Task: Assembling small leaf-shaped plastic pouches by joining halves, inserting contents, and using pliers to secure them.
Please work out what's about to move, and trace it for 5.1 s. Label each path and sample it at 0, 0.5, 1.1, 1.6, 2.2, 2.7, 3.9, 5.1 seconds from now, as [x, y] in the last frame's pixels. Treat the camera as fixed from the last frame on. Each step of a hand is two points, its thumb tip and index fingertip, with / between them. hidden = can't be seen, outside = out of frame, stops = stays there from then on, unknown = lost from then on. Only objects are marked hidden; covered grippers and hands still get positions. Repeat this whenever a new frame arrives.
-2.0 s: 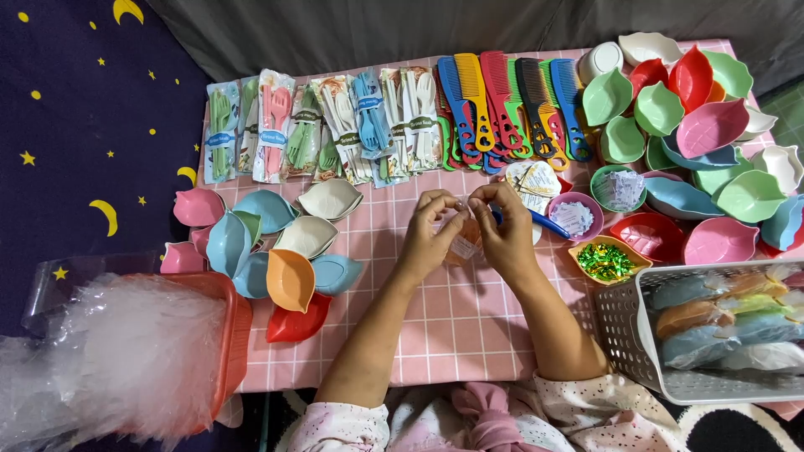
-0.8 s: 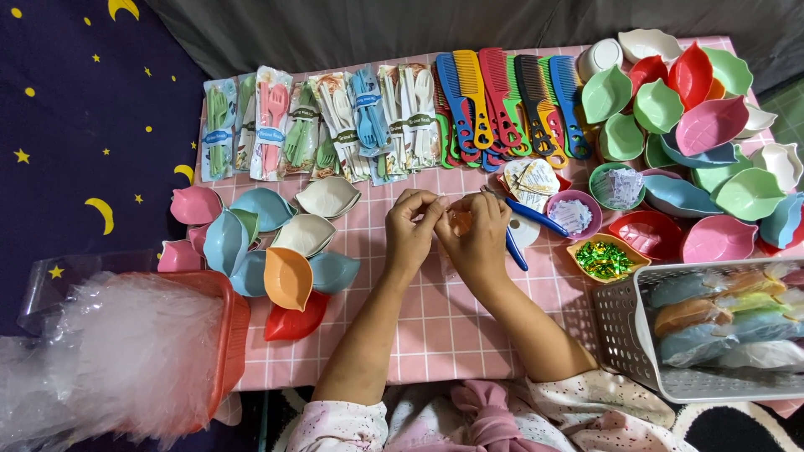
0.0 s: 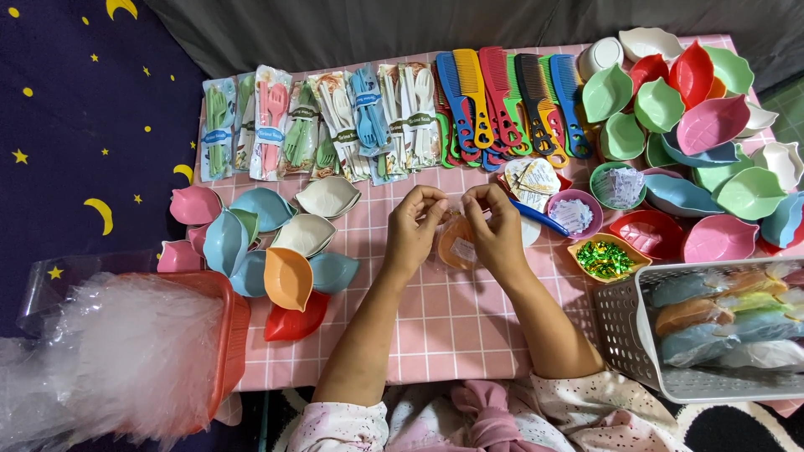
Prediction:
left hand: [443, 199]/[445, 196] [459, 211]/[456, 203] [466, 220]/[463, 211] [467, 224]/[465, 215] [459, 215]/[464, 205] [446, 200]/[453, 196] [447, 197]/[455, 196] [431, 200]/[409, 187]
right hand: [465, 199]/[461, 200] [473, 198]/[469, 199] [461, 202]/[460, 201] [462, 204]/[462, 204] [476, 195]/[475, 187] [462, 207]/[464, 207] [457, 207]/[458, 211] [468, 231]/[468, 215]

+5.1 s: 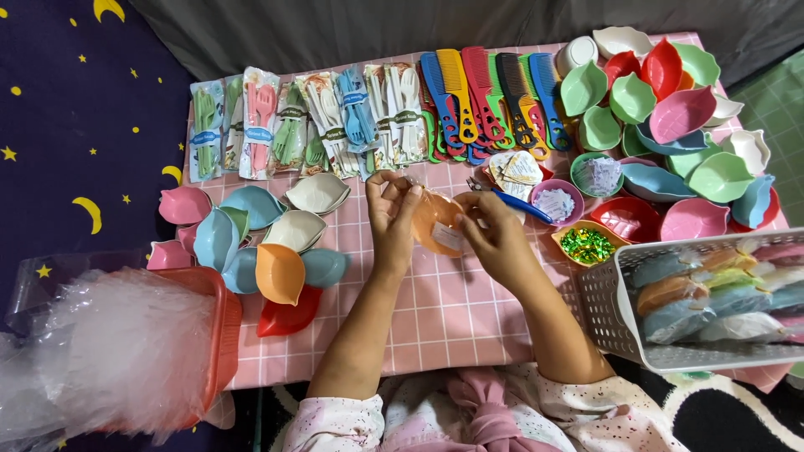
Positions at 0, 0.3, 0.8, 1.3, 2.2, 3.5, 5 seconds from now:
orange leaf dish in clear wrapper: [440, 223] [443, 229] [464, 199] [451, 219] [539, 279] hidden [691, 343]
left hand: [418, 188]/[396, 177] [417, 189]/[392, 181] [447, 265]/[414, 228] [471, 266]/[410, 224] [508, 306]/[490, 283] [796, 304]/[770, 296] [701, 240]/[706, 271]
right hand: [455, 217]/[454, 203] [474, 239]/[466, 236] [505, 213]/[497, 208] [495, 230]/[486, 224] [581, 323]/[570, 237] [708, 344]/[710, 324] outside

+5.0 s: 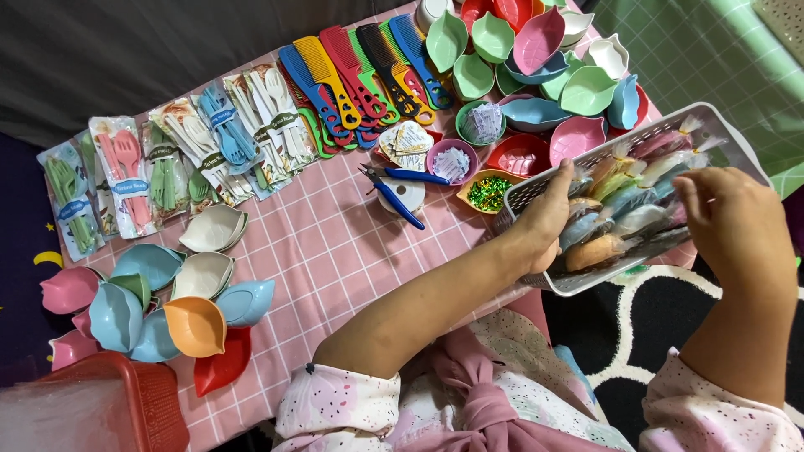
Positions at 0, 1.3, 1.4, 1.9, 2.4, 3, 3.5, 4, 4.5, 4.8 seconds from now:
left hand: [566, 158]/[588, 183] [539, 275]/[530, 232] [539, 275]/[530, 232] [506, 279]/[508, 235] [211, 392]/[202, 379] outside outside outside outside outside
right hand: [677, 183]/[678, 188] [570, 250]/[566, 242] [567, 256]/[567, 244] [544, 269]/[533, 235] [395, 296]/[393, 287] [373, 293]/[373, 278] [369, 295]/[377, 278] [372, 293]/[379, 276] stops

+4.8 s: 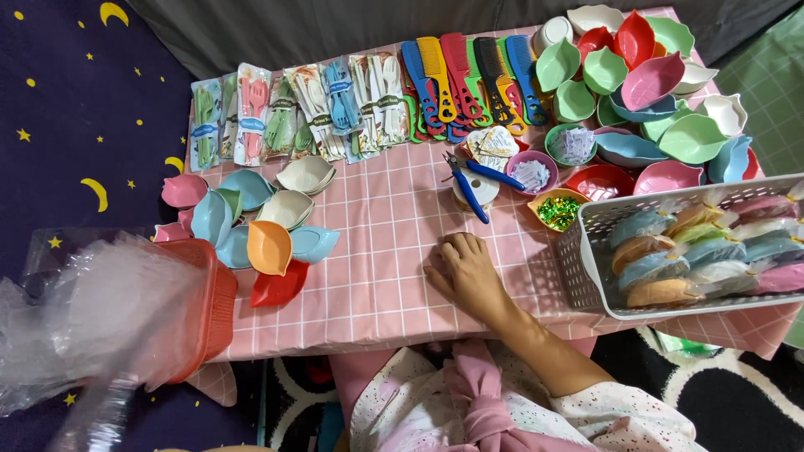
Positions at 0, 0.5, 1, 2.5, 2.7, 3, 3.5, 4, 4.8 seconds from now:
green leaf dish: [692, 139] [692, 139] [692, 139] [688, 130] [698, 99] [602, 209] [443, 147] [424, 181] [421, 179]
clear plastic bag: [113, 389] [288, 310] [383, 267] [397, 262] [400, 259] [417, 254] [408, 244] [386, 246] [402, 226]
left hand: [145, 364]/[129, 360] [343, 247]/[351, 241] [390, 223]/[398, 220] [402, 230]/[409, 227] [408, 228]/[415, 226] [419, 219]/[427, 211] [411, 199]/[422, 200] [397, 198]/[403, 200] [394, 193]/[401, 193]
right hand: [427, 270]/[441, 260] [429, 271]/[439, 258] [431, 265]/[437, 257] [695, 108]/[695, 105] [730, 72]/[725, 77] [656, 194]/[650, 200] [477, 149]/[470, 107] [421, 153]/[419, 163] [448, 154]/[445, 147]

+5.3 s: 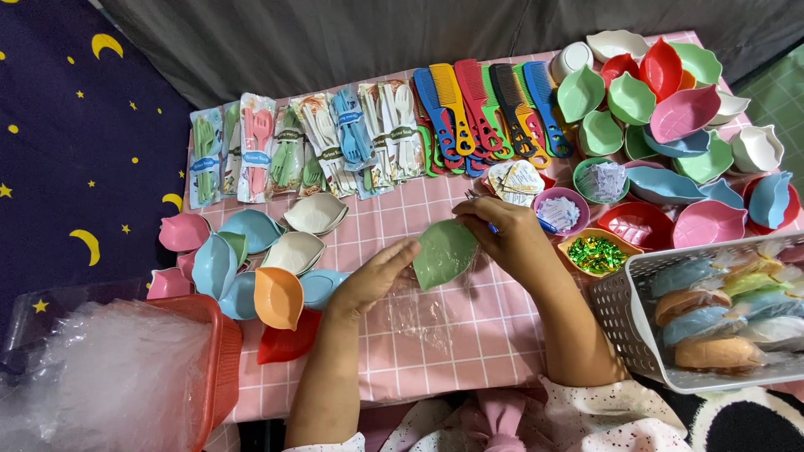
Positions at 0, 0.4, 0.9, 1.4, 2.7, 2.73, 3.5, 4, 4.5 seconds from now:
green leaf dish: [445, 254] [443, 267] [436, 257] [437, 270] [430, 262] stops
clear plastic bag: [427, 295] [430, 283] [430, 270] [433, 275] [429, 265] [429, 265] [428, 266] [437, 269] [433, 260]
small white paper label: hidden hidden hidden hidden hidden hidden [543, 161] [461, 215] [436, 236]
left hand: [411, 248]/[422, 244] [423, 244]/[435, 236] [418, 226]/[450, 231] [424, 224]/[450, 235] [419, 218]/[442, 239] [419, 219]/[442, 239] [416, 222]/[442, 238] [423, 229]/[446, 234] [410, 223]/[428, 227]
right hand: [463, 219]/[454, 214] [457, 232]/[444, 233] [448, 225]/[445, 220] [442, 221]/[439, 212] [594, 176]/[602, 175] [595, 175]/[603, 174] [561, 154]/[561, 150] [470, 204]/[456, 194] [439, 234]/[440, 227]

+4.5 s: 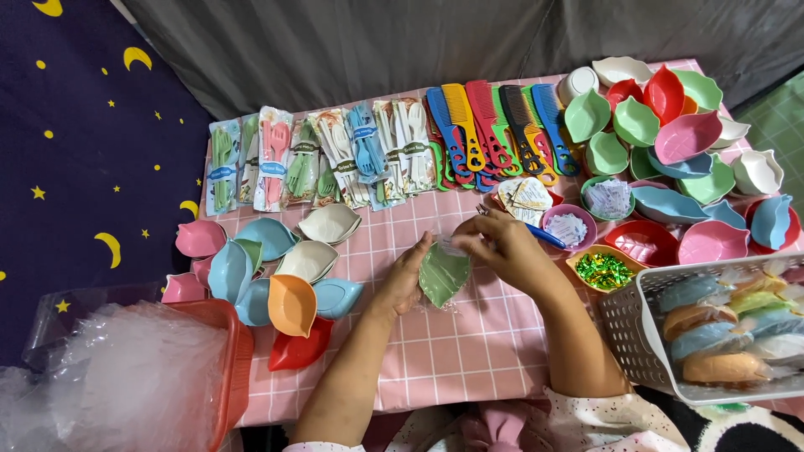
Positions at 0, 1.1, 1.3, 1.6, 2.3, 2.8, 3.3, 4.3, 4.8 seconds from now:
green leaf dish: [443, 274] [444, 260] [441, 266] [436, 265] [438, 267] [437, 305] stops
clear plastic bag: [443, 270] [443, 261] [441, 264] [437, 262] [439, 263] [439, 301] stops
small white paper label: [450, 246] [439, 261] [437, 267] [434, 269] [437, 273] [427, 308] stops
left hand: [421, 234]/[437, 239] [432, 240]/[448, 222] [430, 242]/[443, 232] [424, 237]/[444, 228] [413, 233]/[435, 225] [444, 265]/[448, 287] [445, 259]/[452, 264] [442, 269]/[448, 268] [447, 266]/[450, 270]
right hand: [453, 244]/[453, 237] [455, 229]/[456, 206] [453, 238]/[459, 196] [452, 241]/[450, 237] [459, 227]/[463, 221] [455, 261]/[445, 248] [454, 257]/[442, 262] [446, 271]/[443, 268] [448, 267]/[446, 264]

